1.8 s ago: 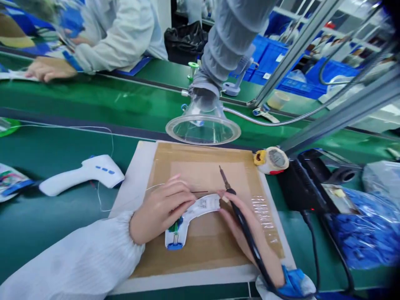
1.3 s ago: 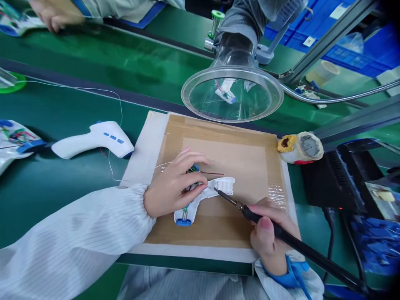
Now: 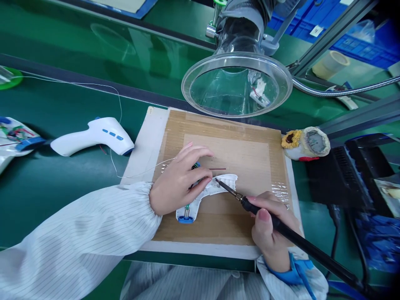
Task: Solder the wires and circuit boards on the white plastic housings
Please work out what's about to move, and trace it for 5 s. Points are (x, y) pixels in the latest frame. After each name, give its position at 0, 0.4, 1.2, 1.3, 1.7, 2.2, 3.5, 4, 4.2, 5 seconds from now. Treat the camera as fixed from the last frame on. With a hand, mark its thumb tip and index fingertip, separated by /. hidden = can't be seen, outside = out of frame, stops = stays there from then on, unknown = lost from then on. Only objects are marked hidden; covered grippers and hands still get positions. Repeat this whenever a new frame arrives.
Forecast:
black soldering iron: (262, 214) (263, 219) (285, 203) (273, 194) (248, 193) (266, 214) (246, 192) (267, 200) (265, 207) (271, 202)
white housing with circuit boards: (200, 193) (201, 193) (201, 191) (201, 191) (209, 185) (207, 186) stops
left hand: (208, 175)/(209, 180) (207, 179)/(211, 183) (210, 157)/(213, 161) unknown
right hand: (256, 208)/(244, 203) (265, 213)/(250, 209) (293, 213)/(274, 194) (259, 192)/(257, 180) (230, 188)/(229, 173) (273, 215)/(256, 206) (228, 191)/(227, 175) (256, 199)/(251, 186) (265, 205)/(253, 199) (273, 203)/(259, 191)

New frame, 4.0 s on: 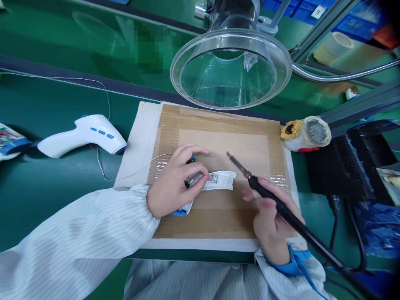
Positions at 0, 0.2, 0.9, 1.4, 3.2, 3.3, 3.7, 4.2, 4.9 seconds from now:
black soldering iron: (266, 194) (263, 202) (270, 197) (244, 183) (274, 184) (274, 186) (256, 191) (258, 186) (262, 215)
white housing with circuit boards: (204, 183) (203, 184) (203, 184) (207, 184) outside stops
white housing with circuit boards: hidden hidden (16, 22) (16, 22) hidden hidden (208, 192) (198, 192) (198, 194)
thin silver solder wire: (106, 178) (106, 178) (106, 178) (106, 178) (106, 178) (106, 178) (103, 171) (108, 173) (116, 173)
left hand: (205, 172)/(207, 182) (205, 173)/(206, 182) (206, 173)/(206, 182) (203, 190)/(208, 180) unknown
right hand: (254, 194)/(249, 181) (263, 199)/(251, 194) (271, 197)/(257, 185) (222, 186)/(227, 168) (246, 187)/(263, 169) (245, 192)/(261, 172) (233, 198)/(239, 179) (239, 191)/(243, 174) (267, 213)/(250, 207)

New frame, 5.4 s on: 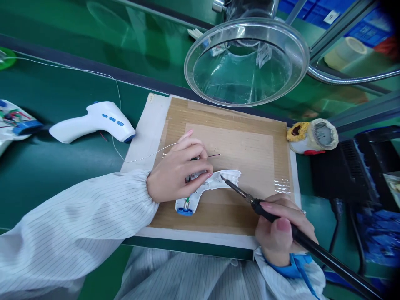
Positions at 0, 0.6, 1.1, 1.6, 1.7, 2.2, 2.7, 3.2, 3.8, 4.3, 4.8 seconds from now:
black soldering iron: (267, 214) (264, 204) (279, 197) (250, 183) (251, 183) (249, 183) (254, 183) (262, 207) (263, 207) (274, 199) (252, 182)
white housing with circuit boards: (201, 187) (202, 186) (204, 182) (203, 182) (203, 182) (203, 181) (209, 177) stops
thin silver solder wire: (123, 159) (125, 159) (109, 155) (118, 154) (114, 145) (117, 169) stops
left hand: (208, 169)/(208, 176) (209, 168)/(209, 175) (205, 134)/(207, 140) (205, 136)/(203, 144) (204, 130)/(205, 137) (220, 152)/(220, 163) (210, 170)/(211, 177) stops
right hand: (271, 214)/(253, 206) (265, 204)/(251, 196) (269, 204)/(264, 185) (232, 183)/(236, 165) (232, 183)/(236, 166) (231, 182)/(233, 166) (238, 183)/(240, 170) (265, 207)/(252, 199) (264, 205)/(250, 197) (279, 207)/(269, 187) (232, 182)/(235, 167)

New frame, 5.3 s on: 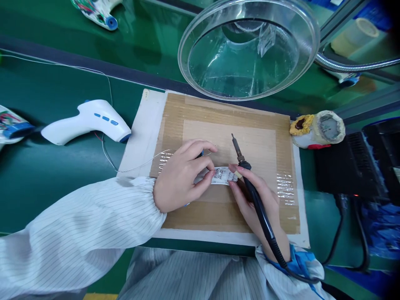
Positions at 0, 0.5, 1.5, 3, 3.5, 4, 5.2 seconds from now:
black soldering iron: (250, 182) (267, 201) (251, 181) hidden hidden hidden (264, 174)
white housing with circuit boards: (210, 177) (210, 178) (211, 177) outside outside stops
white housing with blue buttons: (88, 121) (88, 121) (88, 121) (88, 121) (48, 119) (201, 196) (207, 181)
thin silver solder wire: (116, 169) (116, 169) (116, 169) (116, 169) (116, 169) (116, 169) (97, 146)
left hand: (211, 168)/(211, 176) (211, 167)/(212, 174) (211, 168)/(212, 174) (127, 13)/(119, 22) (4, 111)/(13, 114) (253, 224)/(246, 217) (208, 157)/(215, 162)
right hand: (232, 182)/(231, 169) (270, 198)/(256, 190) (226, 184)/(235, 164) unknown

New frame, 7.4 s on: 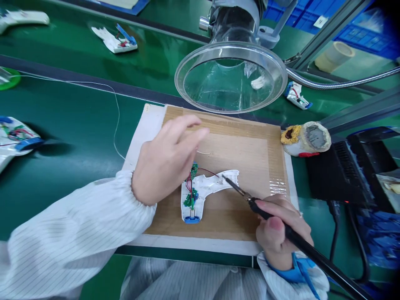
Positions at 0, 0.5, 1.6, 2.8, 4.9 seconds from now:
black soldering iron: (266, 214) (283, 199) (244, 183) (262, 208) hidden
white housing with blue buttons: (205, 187) (206, 185) (207, 181) (209, 182) (246, 87)
left hand: (196, 149)/(208, 147) (203, 166)/(204, 171) (205, 173)/(211, 183) (210, 173)/(211, 181) unknown
right hand: (268, 216)/(254, 203) (279, 206)/(266, 186) (230, 184)/(231, 166) (264, 205)/(249, 200) unknown

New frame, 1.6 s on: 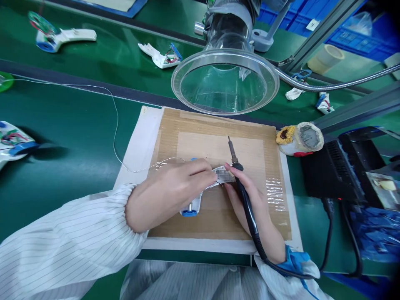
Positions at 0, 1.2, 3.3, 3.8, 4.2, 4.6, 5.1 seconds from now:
black soldering iron: (241, 183) (258, 208) hidden hidden (252, 181) (252, 190) (243, 188)
white housing with blue buttons: (205, 182) (207, 183) (242, 89) hidden hidden hidden hidden
white housing with circuit boards: (161, 57) (161, 57) (161, 57) (161, 57) (161, 57) (195, 189) (205, 185)
white housing with circuit boards: (61, 37) (61, 37) (61, 37) (87, 63) (107, 84) (102, 130) (102, 130)
white housing with circuit boards: hidden hidden hidden hidden (75, 121) (62, 135) (62, 135)
right hand: (227, 185)/(227, 167) (260, 204)/(246, 200) unknown

